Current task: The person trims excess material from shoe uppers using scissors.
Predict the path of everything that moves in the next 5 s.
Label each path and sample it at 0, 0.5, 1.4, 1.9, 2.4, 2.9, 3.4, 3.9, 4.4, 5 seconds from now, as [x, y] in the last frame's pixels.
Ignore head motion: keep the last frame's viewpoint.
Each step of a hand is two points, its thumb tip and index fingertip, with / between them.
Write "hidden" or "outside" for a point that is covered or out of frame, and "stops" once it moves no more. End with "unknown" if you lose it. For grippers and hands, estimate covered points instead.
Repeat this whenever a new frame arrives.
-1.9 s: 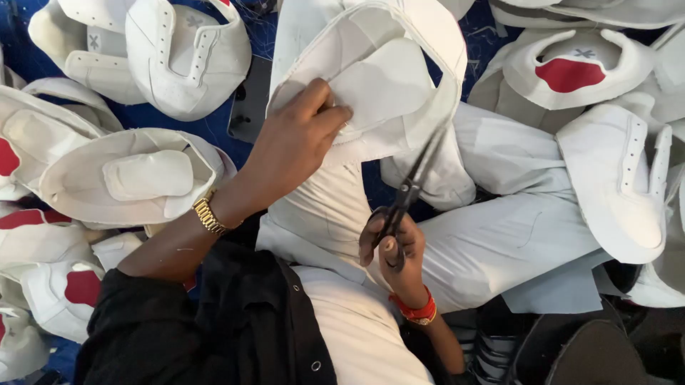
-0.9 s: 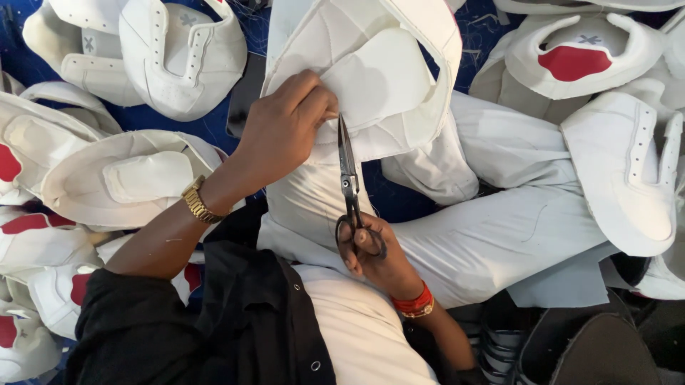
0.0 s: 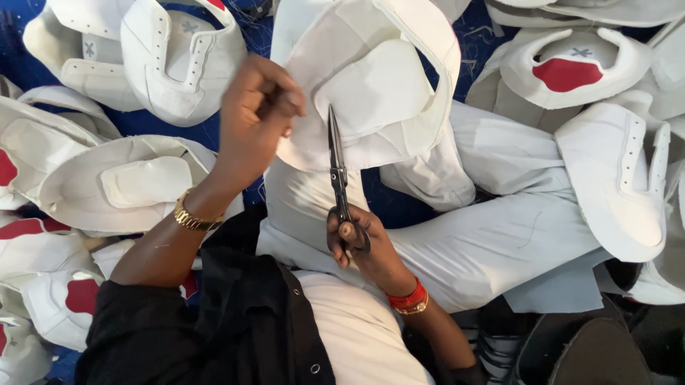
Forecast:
black-handled scissors: [338, 180] [352, 186] [628, 215] [436, 181] [463, 163] [514, 148] [556, 240] [553, 225] [471, 222] [420, 258]
white shoe upper: [366, 83] [369, 94] [510, 130] [489, 13] outside [611, 58] stops
white shoe upper: [613, 180] [613, 180] [613, 180] [613, 180] [613, 180] [613, 180] [630, 174] outside [680, 85] [500, 5]
white shoe upper: hidden hidden hidden hidden hidden outside outside outside outside [511, 96]
left hand: [296, 94]/[287, 87] [323, 91]/[306, 32] [519, 106]/[538, 122] [428, 0]/outside outside outside [579, 226]/[667, 196] outside unknown
right hand: [345, 226]/[331, 229] [344, 231]/[342, 231] [547, 207]/[543, 197] [424, 219]/[437, 212] [433, 197]/[453, 205] [479, 193]/[493, 197] [536, 246]/[533, 236] [525, 234]/[537, 230] [446, 241]/[472, 245] [442, 339]/[381, 271]

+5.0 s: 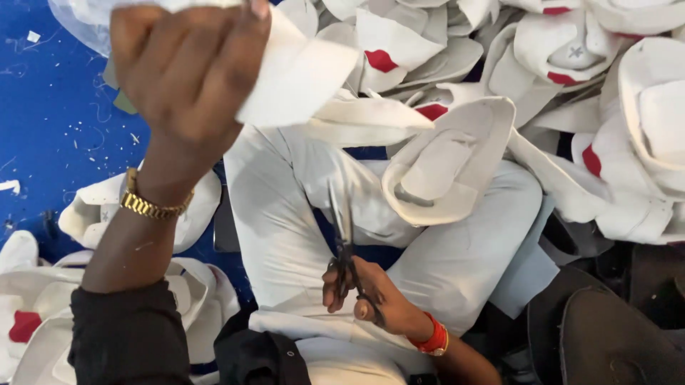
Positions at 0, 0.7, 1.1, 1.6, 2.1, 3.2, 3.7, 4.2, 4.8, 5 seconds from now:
black-handled scissors: [345, 251] [299, 185] [334, 164] [318, 185] [281, 221] [263, 222] [255, 216] [263, 214] [295, 206] [315, 205]
white shoe upper: [278, 70] [188, 126] [158, 114] [256, 130] [239, 127] [249, 130] [250, 128] [251, 128] [239, 129] [233, 104]
white shoe upper: [359, 118] [343, 120] [347, 73] stops
left hand: [243, 36]/[249, 9] [191, 132]/[189, 115] [125, 121]/[108, 100] [208, 196]/[218, 176] [245, 171]/[229, 170] [218, 164]/[210, 166] [218, 170]/[207, 158] [213, 171]/[209, 173] [213, 169]/[183, 156] [215, 162]/[192, 148]
right hand: [365, 307]/[327, 278] [310, 224]/[288, 221] [313, 207]/[313, 209] [303, 227]/[305, 224] [295, 258]/[284, 268] [282, 248]/[271, 270] [275, 241]/[265, 264] [283, 242]/[271, 260] [287, 247]/[292, 248] [297, 242]/[303, 238]

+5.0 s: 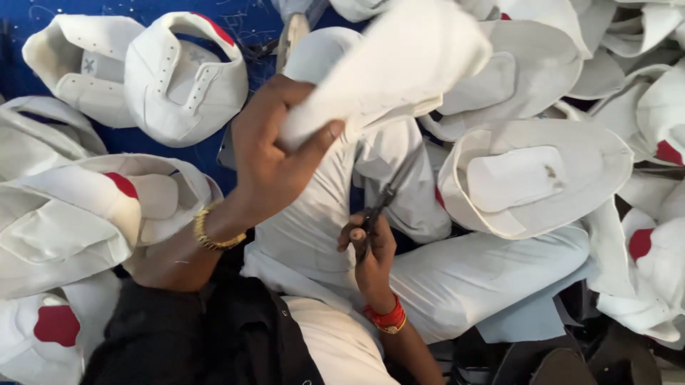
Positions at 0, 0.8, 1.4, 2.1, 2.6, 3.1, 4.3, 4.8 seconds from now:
black-handled scissors: [386, 196] [389, 197] [357, 209] [357, 203] [353, 199] [365, 204] [375, 210] [415, 192]
white shoe upper: [391, 70] [387, 113] [389, 114] [390, 114] [385, 113] [391, 115] [386, 120] [392, 120]
left hand: [341, 130]/[323, 103] [358, 155]/[380, 140] [354, 130]/[353, 129] [357, 128]/[350, 129] [353, 127]/[349, 125] [349, 138]/[362, 126] [354, 139]/[364, 118] [342, 128]/[350, 114]
right hand: [360, 230]/[355, 221] [372, 244]/[357, 233] [374, 250]/[344, 254] [373, 241]/[347, 251] [362, 244]/[344, 248] [381, 246]/[349, 249] [361, 245]/[354, 242] [396, 219]/[384, 222]

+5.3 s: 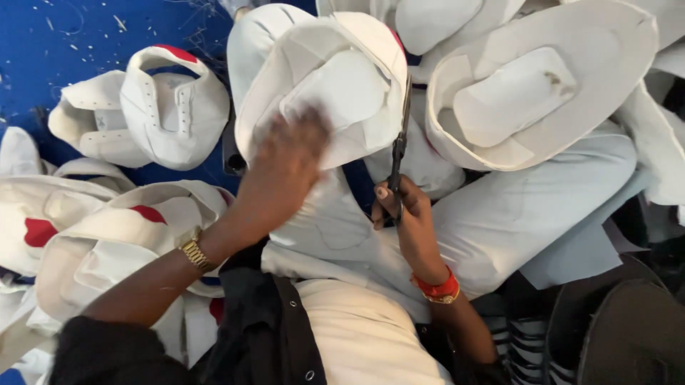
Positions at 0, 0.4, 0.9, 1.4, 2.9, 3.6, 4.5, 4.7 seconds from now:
black-handled scissors: [399, 148] [398, 152] [406, 174] [399, 167] [399, 165] [395, 175] [402, 177] [412, 159]
white shoe upper: [323, 94] [326, 102] [317, 105] [308, 118] [308, 113] [304, 112] [307, 113] [305, 118]
left hand: [328, 183]/[325, 149] [329, 129]/[335, 106] [383, 117]/[371, 92] [373, 149]/[366, 128] [365, 141]/[362, 121] [362, 135]/[355, 108] [368, 143]/[366, 118] [366, 142]/[361, 116]
right hand: [383, 188]/[380, 196] [380, 194]/[380, 201] [394, 211]/[406, 200] [403, 206]/[425, 194] [381, 208]/[412, 191] [391, 215]/[410, 192] [406, 205]/[422, 191] [412, 198]/[425, 183]

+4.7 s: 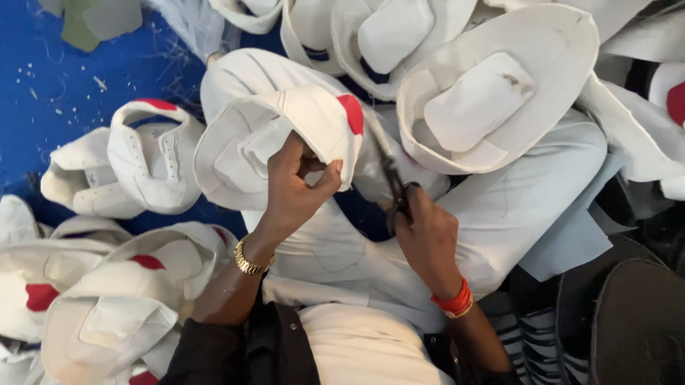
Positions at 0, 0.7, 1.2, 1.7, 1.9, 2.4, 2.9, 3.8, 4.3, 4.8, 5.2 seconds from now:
black-handled scissors: [390, 169] [500, 182] [529, 193] [549, 172] [543, 165] [546, 121] outside [442, 7] outside [671, 41] [618, 33]
white shoe upper: [278, 144] [423, 139] [439, 160] [442, 137] [440, 137] outside outside outside outside [328, 25] outside
left hand: [340, 159]/[331, 136] [419, 181]/[425, 178] [380, 153]/[336, 93] [369, 160]/[381, 129] [383, 138]/[412, 119] [384, 0]/[427, 0] outside outside outside outside outside
right hand: [396, 207]/[406, 191] [430, 193]/[450, 170] [451, 201]/[472, 173] [467, 187]/[488, 156] [466, 174]/[488, 148] [478, 146]/[488, 126] [460, 43]/[526, 6] [412, 55]/[464, 17] [445, 38]/[470, 29] [569, 31]/[592, 20] [543, 38]/[559, 28]

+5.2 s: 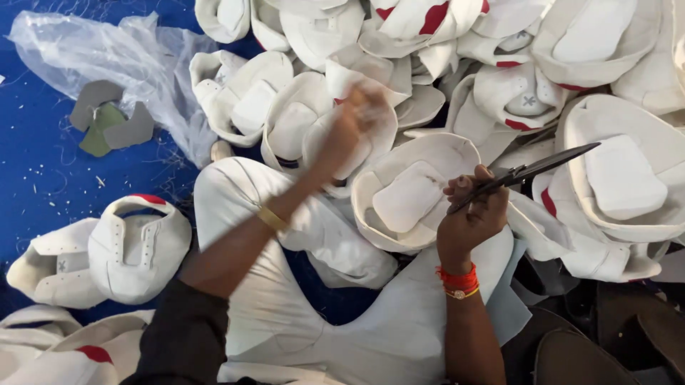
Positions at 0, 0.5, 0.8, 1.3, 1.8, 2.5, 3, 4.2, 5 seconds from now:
black-handled scissors: [512, 176] [534, 172] [563, 220] [424, 239] [372, 215] [377, 206] [355, 160] [323, 233] [296, 239]
white shoe upper with stained tongue: [415, 192] [415, 186] [408, 167] [387, 132] [351, 142] [322, 129] [317, 119] [222, 226] [223, 236]
white shoe upper: [537, 230] [537, 230] [537, 230] [491, 160] [420, 145] [394, 144] stops
left hand: [345, 117]/[345, 89] [432, 264]/[438, 213] [427, 197]/[434, 184] [393, 175]/[389, 173] [350, 155]/[345, 156] [315, 138]/[313, 137] [304, 140]/[300, 133] [188, 252]/[187, 233] [190, 259]/[184, 245]
right hand: [466, 177]/[475, 171] [480, 174]/[485, 172] [492, 216]/[505, 205] [432, 278]/[391, 260] [386, 240]/[355, 242] [385, 234]/[365, 237] [361, 183]/[340, 199] [321, 273]/[321, 276] [308, 274]/[310, 285]

